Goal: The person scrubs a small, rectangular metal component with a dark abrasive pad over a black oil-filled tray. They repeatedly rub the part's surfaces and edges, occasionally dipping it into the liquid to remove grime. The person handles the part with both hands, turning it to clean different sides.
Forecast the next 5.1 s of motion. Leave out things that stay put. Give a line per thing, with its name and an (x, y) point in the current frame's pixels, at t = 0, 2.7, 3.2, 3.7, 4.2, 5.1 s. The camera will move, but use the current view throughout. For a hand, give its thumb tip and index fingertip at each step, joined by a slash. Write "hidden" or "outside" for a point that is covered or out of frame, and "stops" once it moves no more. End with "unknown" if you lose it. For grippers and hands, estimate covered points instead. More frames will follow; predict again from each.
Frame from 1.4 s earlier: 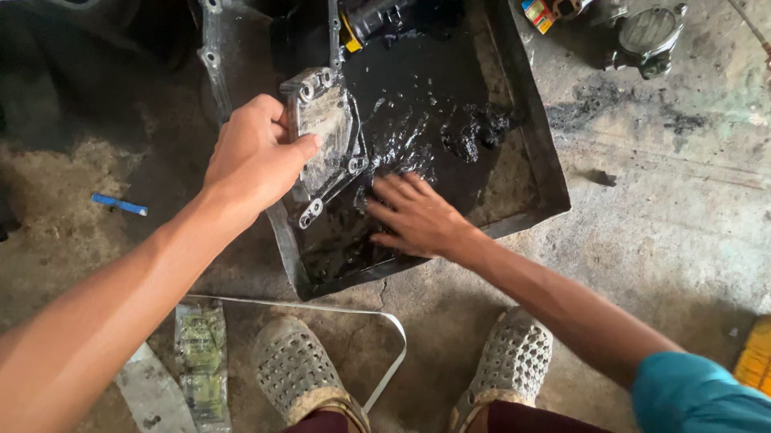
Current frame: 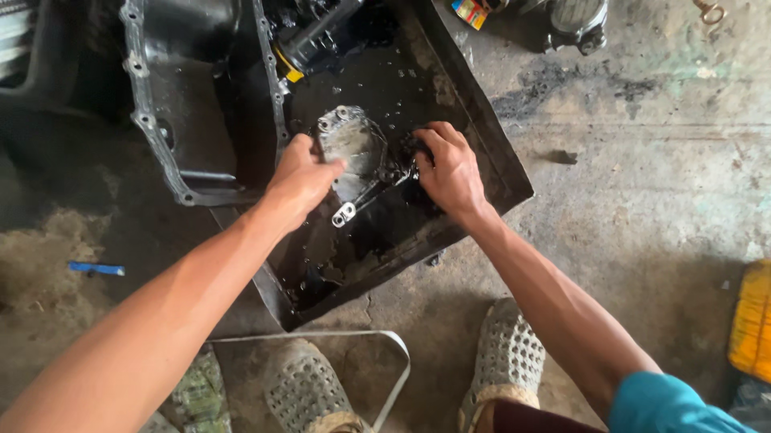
rectangular metal component: (352, 156) hidden hidden hidden (333, 176) (313, 164)
small dark abrasive pad: hidden outside outside outside (645, 163) (339, 131)
crumpled oily black rag: (413, 154) hidden hidden (391, 168) stops
right hand: (421, 153)/(417, 131) (674, 260)/(665, 241) outside outside (630, 194)/(625, 171) (336, 137)/(351, 124)

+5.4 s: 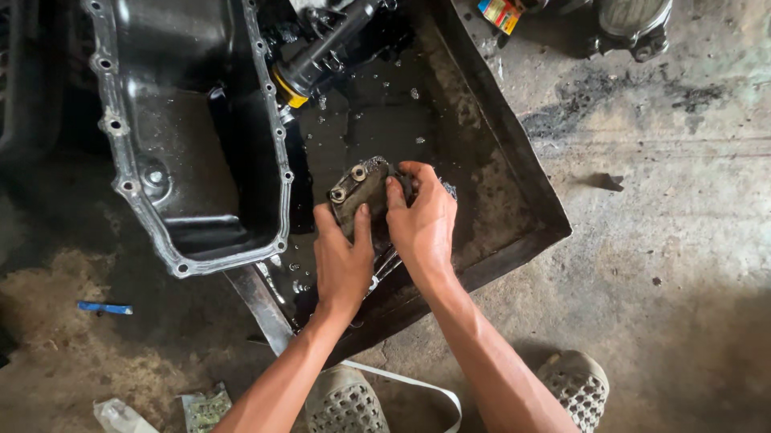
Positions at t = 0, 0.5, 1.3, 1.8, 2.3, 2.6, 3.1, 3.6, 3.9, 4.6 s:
rectangular metal component: (371, 210) (370, 204) (391, 232) (381, 243) (378, 242) (377, 241) (377, 251) (381, 249) stops
small dark abrasive pad: (406, 188) (399, 191) (422, 202) (413, 219) (407, 213) (400, 218) (393, 219) (402, 215) (398, 221) (406, 223)
left hand: (363, 207)/(348, 206) (377, 211)/(358, 212) (374, 214)/(354, 199) (358, 201)/(368, 204) (363, 215)/(372, 212) (365, 216)/(373, 213) (367, 217)/(375, 212) (366, 217)/(375, 210) stops
right hand: (392, 179)/(403, 168) (395, 178)/(402, 171) (403, 197)/(417, 180) (397, 206)/(401, 196) (388, 208)/(390, 201) (391, 206)/(394, 198) (388, 205)/(388, 197) (388, 203)/(388, 196) (393, 205)/(393, 197) (391, 213)/(394, 205)

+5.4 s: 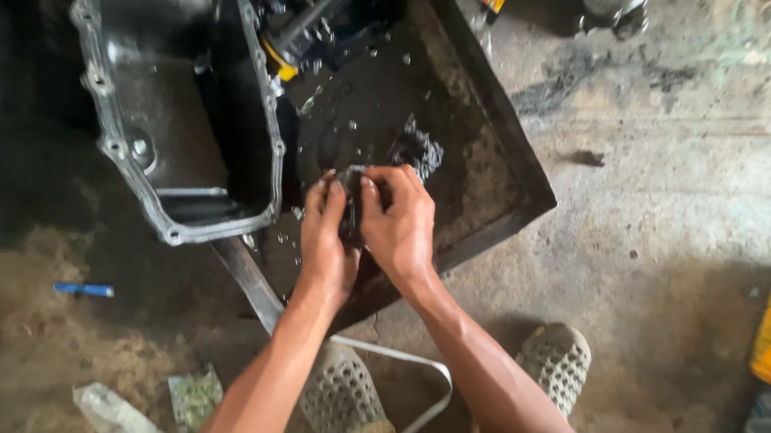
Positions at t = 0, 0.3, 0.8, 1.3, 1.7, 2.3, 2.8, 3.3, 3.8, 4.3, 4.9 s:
rectangular metal component: (353, 207) (360, 206) (357, 198) (355, 201) (356, 203) (357, 202) (373, 190) (357, 207) (374, 203) (368, 210) (369, 195)
small dark abrasive pad: (379, 190) (375, 200) (373, 194) (370, 196) (381, 196) (372, 198) (364, 205) (380, 193) (408, 199) (401, 190) (368, 217)
right hand: (365, 187)/(368, 182) (367, 185)/(370, 180) (366, 189)/(369, 182) (363, 186)/(366, 178) (367, 185)/(371, 178) (363, 182)/(366, 176) (362, 197)/(364, 190) (362, 191)/(363, 184) (399, 188)/(402, 183) (381, 184)/(382, 177) (365, 198)/(364, 191)

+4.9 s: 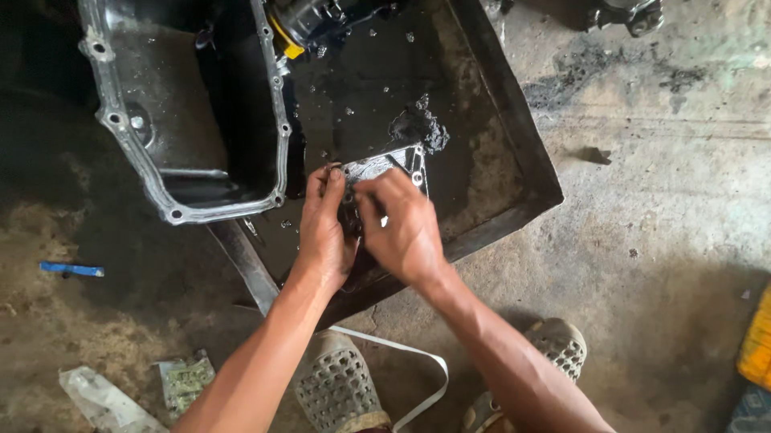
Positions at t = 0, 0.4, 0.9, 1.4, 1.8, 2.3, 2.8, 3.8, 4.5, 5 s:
rectangular metal component: (373, 183) (366, 184) (361, 184) (376, 169) (381, 194) (390, 196) (387, 193) (392, 151) stops
small dark abrasive pad: (373, 204) (380, 203) (381, 190) (371, 192) (425, 172) (447, 162) (449, 154) (452, 152) (410, 188) (416, 180)
left hand: (334, 174)/(340, 170) (333, 173)/(339, 171) (332, 174)/(341, 168) (333, 171)/(342, 168) (342, 160)/(349, 161) (363, 152)/(373, 155) (382, 173)/(366, 162) (385, 177)/(369, 165) (387, 176)/(372, 162) (387, 177)/(376, 158)
right hand: (371, 185)/(370, 177) (374, 189)/(372, 180) (381, 175)/(383, 170) (375, 175)/(375, 169) (409, 166)/(411, 161) (431, 155)/(433, 147) (429, 151)/(428, 141) (424, 148)/(426, 137) (394, 171)/(399, 158) (393, 176)/(396, 163)

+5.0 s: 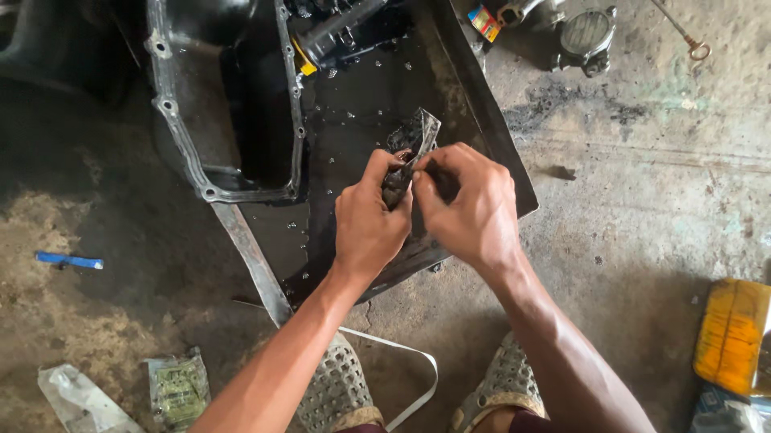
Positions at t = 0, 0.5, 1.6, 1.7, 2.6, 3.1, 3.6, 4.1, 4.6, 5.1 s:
rectangular metal component: (410, 159) (409, 163) (433, 158) (421, 154) (425, 153) (422, 163) stops
small dark abrasive pad: (438, 180) (449, 163) (480, 155) (462, 167) (459, 163) (455, 174) (458, 166) (450, 176) (454, 170) (448, 179)
left hand: (408, 182)/(400, 166) (429, 170)/(403, 151) (427, 184)/(413, 158) (421, 186)/(408, 158) (420, 190)/(409, 164) stops
right hand: (419, 177)/(421, 168) (433, 168)/(435, 150) (454, 155)/(458, 142) (444, 163)/(448, 156) (440, 171)/(441, 167) (432, 175)/(433, 173) (434, 174)/(438, 172) (433, 174)/(435, 174) stops

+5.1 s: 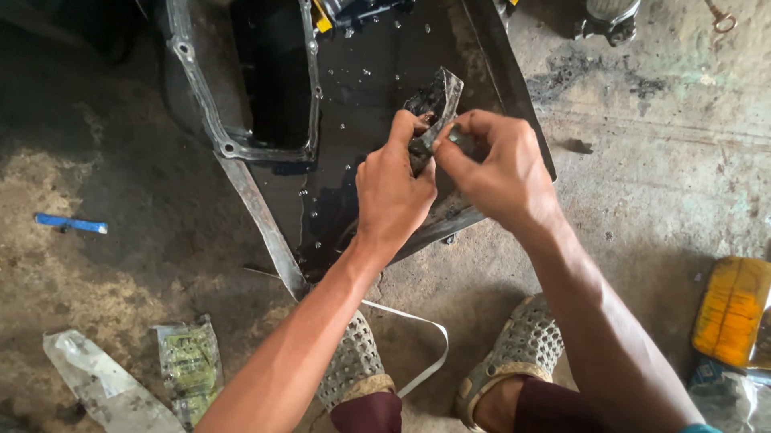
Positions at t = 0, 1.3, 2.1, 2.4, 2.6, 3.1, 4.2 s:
rectangular metal component: (436, 123) (430, 116) (429, 104) (432, 126) (426, 134) (427, 141) (418, 134)
small dark abrasive pad: (464, 142) (472, 128) (459, 143) (466, 147) (487, 97) (479, 101) (462, 124)
left hand: (430, 154)/(422, 130) (422, 149)/(411, 134) (428, 141)/(409, 132) (433, 149)/(415, 141) (429, 155)/(412, 145) (423, 161)/(411, 150) (423, 155)/(404, 151)
right hand: (444, 140)/(444, 141) (447, 133)/(449, 131) (442, 153)/(442, 153) (448, 137)/(454, 128) (462, 102)/(465, 93) (454, 107)/(461, 98) (444, 119)/(450, 116)

